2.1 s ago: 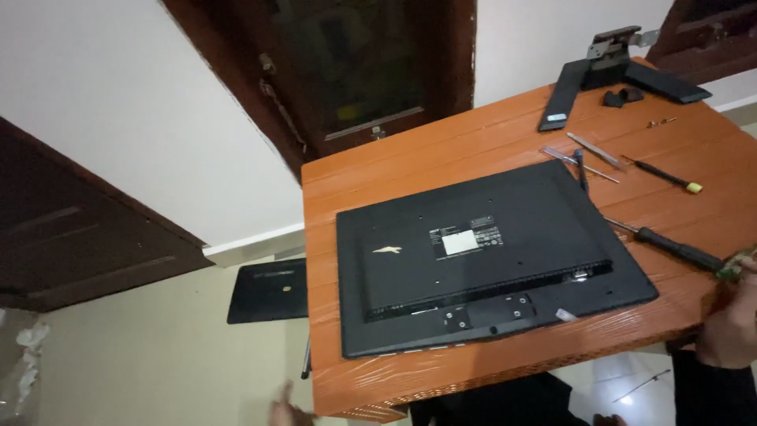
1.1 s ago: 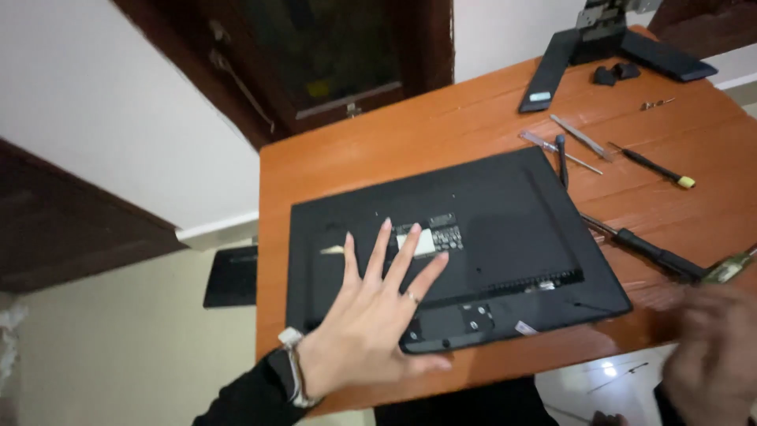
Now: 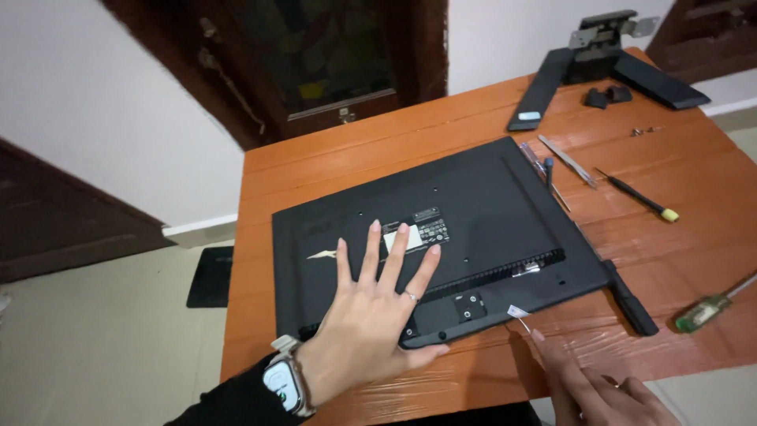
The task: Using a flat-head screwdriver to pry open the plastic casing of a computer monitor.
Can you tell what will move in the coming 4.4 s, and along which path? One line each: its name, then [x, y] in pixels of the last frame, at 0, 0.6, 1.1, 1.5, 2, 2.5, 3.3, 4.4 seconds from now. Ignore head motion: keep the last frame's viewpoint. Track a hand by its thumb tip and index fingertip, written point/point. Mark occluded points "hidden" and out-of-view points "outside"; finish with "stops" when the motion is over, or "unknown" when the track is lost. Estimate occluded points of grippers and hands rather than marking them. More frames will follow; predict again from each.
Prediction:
black computer monitor: [422, 251] [423, 257] [424, 254] [424, 284] [420, 302] [420, 314] [413, 307] [423, 298]
thin metal flat-head screwdriver: [531, 335] [563, 325] [560, 338] [575, 381] [575, 387] [578, 407] [575, 390] [556, 385]
left hand: [446, 352]/[437, 249] [451, 354]/[440, 249] [453, 353]/[441, 249] [453, 395]/[444, 286] [453, 421]/[445, 309] outside/[446, 322] outside/[442, 318] [287, 309]/[248, 252]
right hand: [569, 384]/[543, 328] [617, 410]/[563, 318] [575, 344]/[570, 343] [583, 402]/[591, 383] outside/[561, 389] outside [575, 389]/outside outside/[565, 383]

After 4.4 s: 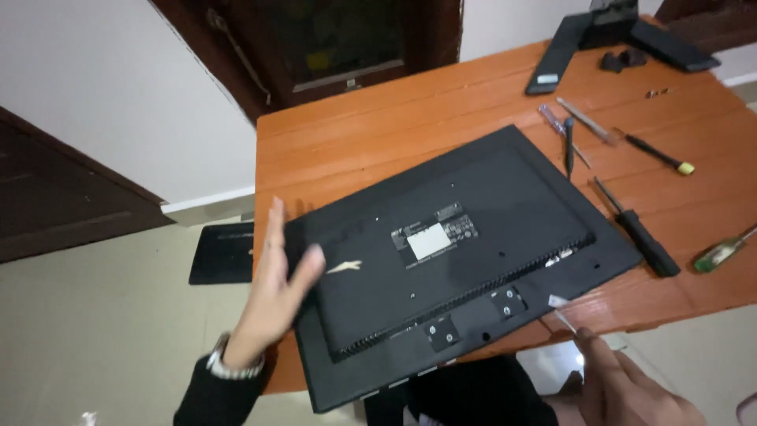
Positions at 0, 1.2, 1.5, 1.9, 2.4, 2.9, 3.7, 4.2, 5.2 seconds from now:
black computer monitor: [442, 254] [441, 254] [441, 254] [440, 255] [441, 257] [441, 255] [451, 263] [395, 227] [400, 222]
thin metal flat-head screwdriver: [574, 330] [594, 316] [603, 314] [594, 314] [593, 321] [588, 323] [598, 320] [475, 296] [472, 298]
left hand: [318, 256]/[274, 202] [324, 233]/[338, 215] [343, 351]/[340, 224] [339, 381]/[349, 244] [341, 380]/[350, 244] [341, 377]/[346, 240] [353, 377]/[354, 242] [358, 352]/[324, 245] [386, 336]/[324, 245]
right hand: [585, 393]/[582, 327] [604, 345]/[602, 341] [613, 339]/[613, 343] [606, 339]/[604, 346] [606, 380]/[592, 373] [585, 373]/[581, 367] [586, 360]/[588, 354] [497, 346]/[490, 330] [502, 317]/[492, 317]

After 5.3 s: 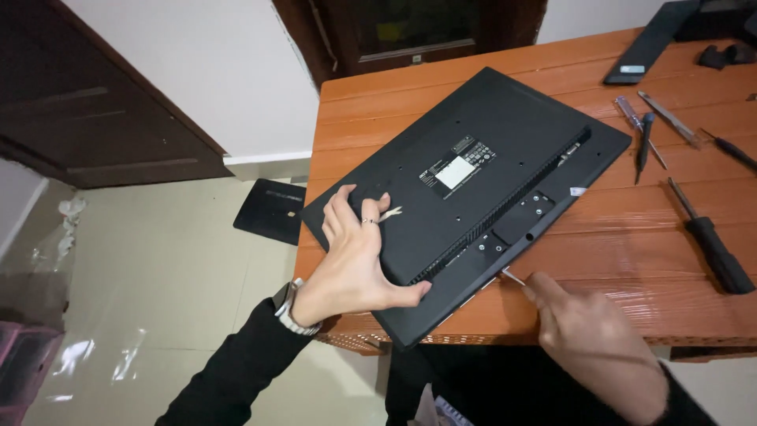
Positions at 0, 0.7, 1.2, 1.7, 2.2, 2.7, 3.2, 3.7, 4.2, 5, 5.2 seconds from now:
black computer monitor: [465, 188] [467, 186] [460, 174] [460, 192] [480, 214] [489, 212] [494, 207] [491, 209] [487, 198] stops
thin metal flat-head screwdriver: [520, 280] [526, 277] [528, 258] [536, 280] [474, 395] [473, 392] [476, 395] [470, 383] [494, 361] [490, 355] [488, 364]
left hand: [430, 292]/[385, 204] [427, 285]/[381, 199] [415, 265]/[375, 191] [427, 291]/[385, 201] [470, 354]/[418, 221] [498, 332]/[434, 211] [491, 321]/[440, 213] [495, 316]/[438, 212] [511, 298]/[459, 197] [515, 298]/[461, 195] [506, 296]/[461, 198]
right hand: [552, 303]/[533, 304] [534, 277]/[562, 310] [555, 286]/[546, 282] [556, 296]/[547, 292] [473, 404]/[469, 417] [468, 412]/[465, 415] [474, 412]/[471, 415] [475, 392]/[466, 411] [497, 365]/[490, 378] [495, 353]/[475, 376] [492, 362]/[472, 379]

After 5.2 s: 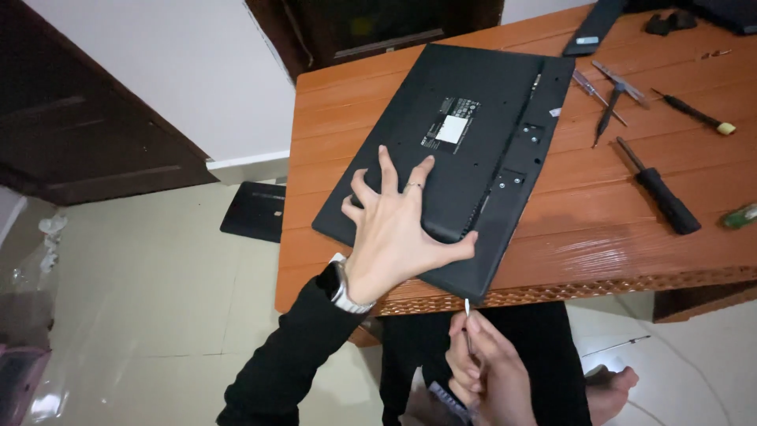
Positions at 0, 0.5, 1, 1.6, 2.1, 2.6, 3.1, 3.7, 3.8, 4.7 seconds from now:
black computer monitor: [454, 150] [457, 160] [453, 164] [451, 162] [453, 160] [455, 160] [455, 162] [448, 188] [449, 188] [457, 184]
thin metal flat-head screwdriver: [467, 317] [463, 340] [491, 310] [483, 297] [475, 304] [491, 287] [511, 261] [512, 303] stops
left hand: [475, 243]/[428, 157] [467, 255]/[410, 153] [458, 262]/[401, 159] [457, 259]/[401, 160] [455, 258]/[397, 154] [451, 259]/[397, 153] [449, 266]/[394, 154] [428, 289]/[386, 175] [431, 270]/[391, 176] [427, 367]/[457, 286]
right hand: [470, 314]/[454, 332] [463, 346]/[456, 367] [496, 310]/[488, 342] [477, 289]/[489, 318] [480, 309]/[471, 310] [501, 297]/[506, 307] [528, 276]/[529, 265] [527, 314]/[512, 306] [525, 317]/[516, 309] [538, 321]/[524, 307]

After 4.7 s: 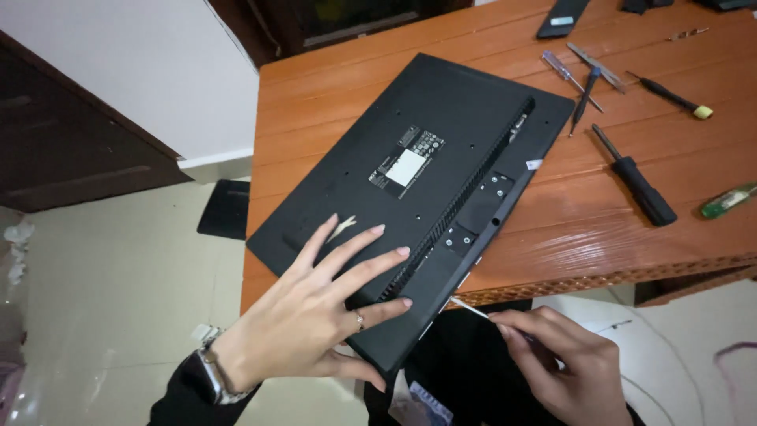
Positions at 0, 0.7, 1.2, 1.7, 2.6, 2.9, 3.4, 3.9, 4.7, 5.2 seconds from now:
black computer monitor: [415, 189] [411, 185] [407, 183] [402, 184] [389, 173] [385, 174] [379, 174] [381, 173] [396, 171] [415, 178]
thin metal flat-head screwdriver: [484, 315] [479, 298] [470, 302] [469, 293] [455, 287] [455, 294] hidden hidden [446, 282] [484, 278]
left hand: [387, 391]/[416, 302] [383, 385]/[400, 293] [387, 388]/[390, 291] [380, 391]/[399, 302] [395, 367]/[415, 287] [388, 366]/[411, 283] [391, 353]/[395, 267] [383, 348]/[401, 265] [411, 405]/[414, 260] [515, 91]/[477, 38]
right hand: [506, 333]/[491, 317] [511, 331]/[492, 302] [505, 336]/[478, 297] [491, 304]/[518, 322] [469, 314]/[473, 281] [441, 295]/[445, 287] [458, 305]/[421, 255] [472, 302]/[417, 260] [453, 297]/[432, 248] [495, 287]/[492, 280]

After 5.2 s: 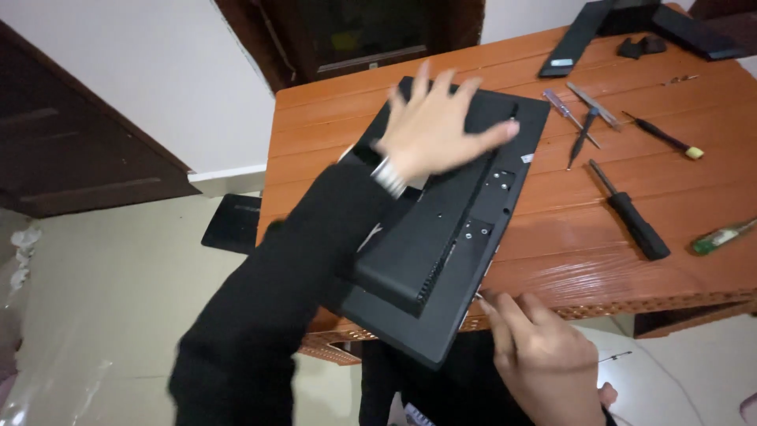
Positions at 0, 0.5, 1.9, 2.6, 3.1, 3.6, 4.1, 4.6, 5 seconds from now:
black computer monitor: [420, 201] [425, 200] [416, 200] [413, 209] [419, 226] [410, 247] [412, 243] stops
thin metal flat-head screwdriver: [483, 299] [494, 295] [500, 264] [494, 278] [471, 320] [447, 353] [451, 358] [440, 364] [436, 355]
left hand: [515, 127]/[481, 77] [535, 109]/[513, 99] [502, 95]/[493, 101] [510, 105]/[501, 105] [527, 130]/[519, 132] [533, 165]/[529, 161] [540, 163]/[533, 156] [585, 191]/[563, 161] [575, 186]/[562, 168]
right hand: [493, 309]/[491, 302] [517, 299]/[505, 299] [518, 261]/[518, 267] [532, 293]/[514, 282] [502, 354]/[479, 309] [473, 391]/[442, 333] [457, 382]/[444, 350] [449, 359]/[443, 356] [455, 370]/[437, 346]

